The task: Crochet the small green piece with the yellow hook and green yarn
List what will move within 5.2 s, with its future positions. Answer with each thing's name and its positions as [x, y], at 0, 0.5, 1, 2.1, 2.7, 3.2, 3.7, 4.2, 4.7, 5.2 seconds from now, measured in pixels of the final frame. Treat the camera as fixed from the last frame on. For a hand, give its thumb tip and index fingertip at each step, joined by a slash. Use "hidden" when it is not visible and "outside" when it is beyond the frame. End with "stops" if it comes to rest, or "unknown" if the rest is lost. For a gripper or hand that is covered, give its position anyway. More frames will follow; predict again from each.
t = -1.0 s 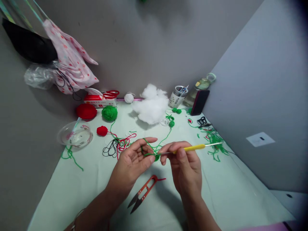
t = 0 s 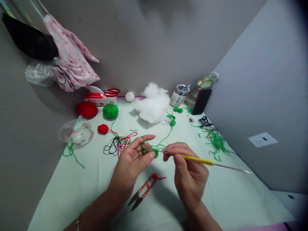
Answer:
yellow-handled crochet hook: [195, 159] [189, 159] [182, 153] [188, 155] [185, 156] [189, 150] [198, 164] [198, 156] [198, 160] [189, 149]
left hand: [157, 151]/[155, 137] [162, 154]/[159, 139] [161, 153]/[159, 140] [159, 152]/[160, 141] [156, 148]/[154, 137] [158, 150]/[155, 135] [157, 151]/[154, 135] [159, 150]/[157, 136] [159, 150]/[159, 140] [161, 155]/[158, 139]
right hand: [174, 152]/[166, 152] [166, 152]/[160, 151] [168, 148]/[162, 148] [170, 149]/[167, 146] [167, 150]/[163, 148] [177, 147]/[170, 147] [174, 159]/[166, 155] [176, 152]/[169, 152] [173, 154]/[168, 150] [177, 148]/[170, 148]

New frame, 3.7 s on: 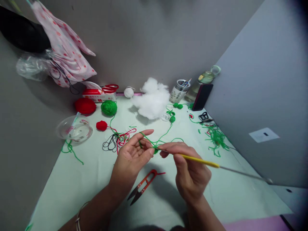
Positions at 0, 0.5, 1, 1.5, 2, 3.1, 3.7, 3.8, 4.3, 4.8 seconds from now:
yellow-handled crochet hook: [197, 160] [198, 152] [197, 155] [188, 144] [200, 157] [184, 187] [183, 170] [173, 179] [191, 152] [197, 148]
left hand: [156, 147]/[152, 131] [158, 146]/[156, 132] [158, 146]/[158, 135] [159, 150]/[157, 134] [158, 150]/[157, 137] [160, 150]/[156, 133] [163, 150]/[158, 135] [160, 148]/[159, 136] [161, 150]/[158, 135] [157, 149]/[157, 138]
right hand: [173, 154]/[165, 150] [175, 148]/[168, 147] [172, 150]/[167, 145] [176, 143]/[169, 143] [177, 154]/[169, 151] [162, 161]/[154, 154] [162, 155]/[157, 149] [160, 156]/[156, 149] [172, 147]/[166, 146] [180, 147]/[171, 148]

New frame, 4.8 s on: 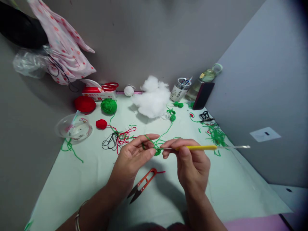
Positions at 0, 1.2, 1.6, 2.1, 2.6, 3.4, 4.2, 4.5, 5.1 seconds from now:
yellow-handled crochet hook: [198, 148] [186, 153] [200, 150] [190, 145] [200, 160] [194, 160] [170, 184] [197, 149] [191, 143]
small green crochet piece: [157, 151] [160, 151] [153, 144] [159, 149] [157, 148] [154, 146] [157, 147] [153, 149] [155, 150]
left hand: [157, 148]/[157, 137] [162, 149]/[158, 133] [157, 144]/[157, 133] [159, 147]/[159, 136] [156, 147]/[156, 137] [153, 145]/[151, 132] [157, 145]/[154, 130] [155, 144]/[153, 130] [162, 152]/[160, 131]
right hand: [181, 146]/[171, 147] [165, 147]/[159, 145] [175, 145]/[168, 143] [175, 143]/[168, 143] [176, 153]/[167, 151] [168, 155]/[159, 154] [159, 156]/[153, 152] [177, 146]/[170, 146] [180, 140]/[173, 142]

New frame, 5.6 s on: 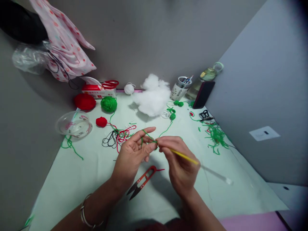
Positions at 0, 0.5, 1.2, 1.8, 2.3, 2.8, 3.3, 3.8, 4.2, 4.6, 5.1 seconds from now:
yellow-handled crochet hook: [184, 156] [178, 165] [184, 147] [196, 143] [178, 180] [172, 173] [178, 143] hidden [93, 51] [126, 67] [104, 94]
small green crochet piece: [156, 145] [157, 150] [158, 147] [157, 149] [158, 145] [154, 145] [153, 148] [56, 49] [46, 90] [82, 100] [64, 119]
tangle of red and black yarn: [119, 137] [119, 137] [119, 137] [119, 137] [119, 137] [119, 137] [119, 137] [125, 143] [168, 133] [180, 144] [180, 144]
short red yarn scrap: hidden hidden hidden hidden hidden hidden hidden [102, 224] [102, 224] [103, 221] [165, 163]
left hand: [160, 146]/[156, 129] [159, 141]/[159, 132] [162, 148]/[154, 126] [158, 146]/[155, 129] [160, 145]/[157, 130] [161, 146]/[157, 131] [155, 139]/[151, 141] unknown
right hand: [162, 147]/[157, 144] [164, 146]/[159, 141] [166, 143]/[162, 142] [178, 142]/[171, 144] [163, 152]/[157, 149] [161, 150]/[154, 146] [165, 142]/[161, 139] [102, 168]/[99, 152] [170, 140]/[167, 137] [112, 221]/[107, 216] [179, 147]/[173, 149]

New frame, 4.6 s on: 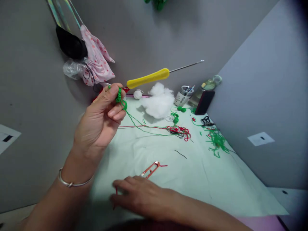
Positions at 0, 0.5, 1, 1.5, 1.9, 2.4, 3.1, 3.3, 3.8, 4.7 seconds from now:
yellow-handled crochet hook: [148, 78] [131, 94] [137, 89] [153, 106] [184, 134] [180, 136] [182, 132] [182, 134] [183, 130] [179, 130]
small green crochet piece: [119, 96] [106, 108] [111, 104] [131, 115] [156, 136] [157, 133] [158, 131] [161, 134] stops
short red yarn scrap: [116, 196] [168, 156] [200, 131] stops
left hand: [114, 90]/[116, 89] [105, 101]/[103, 101] [110, 94]/[108, 96] [133, 105]/[130, 109] [162, 128]/[158, 132] [162, 131]/[159, 120] [161, 129]/[160, 120] [163, 131]/[161, 121] [164, 134]/[160, 121] [164, 131]/[163, 123]
right hand: [122, 199]/[118, 195] [181, 146]/[175, 148] [144, 131]/[141, 126] [178, 134]/[175, 128] [168, 132]/[160, 129] [164, 132]/[161, 129] [169, 129]/[165, 127] [166, 131]/[163, 128] [170, 127]/[166, 127] [164, 128]/[167, 130]

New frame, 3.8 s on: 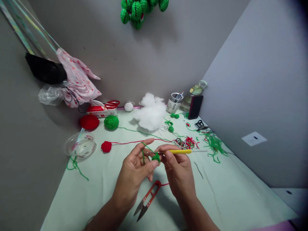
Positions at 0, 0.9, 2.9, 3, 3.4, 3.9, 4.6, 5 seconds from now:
yellow-handled crochet hook: [179, 151] [175, 150] [157, 145] [162, 150] [174, 150] [178, 145] [186, 166] [174, 175]
small green crochet piece: [156, 158] [157, 155] [137, 150] [143, 153] [153, 153] stops
left hand: [160, 159]/[154, 141] [159, 154]/[158, 142] [138, 141]/[135, 146] [144, 144]/[141, 149] [154, 153]/[151, 142] [154, 152]/[153, 143] [153, 152]/[151, 142] [155, 153]/[148, 139]
right hand: [165, 150]/[160, 149] [159, 151]/[162, 151] unknown

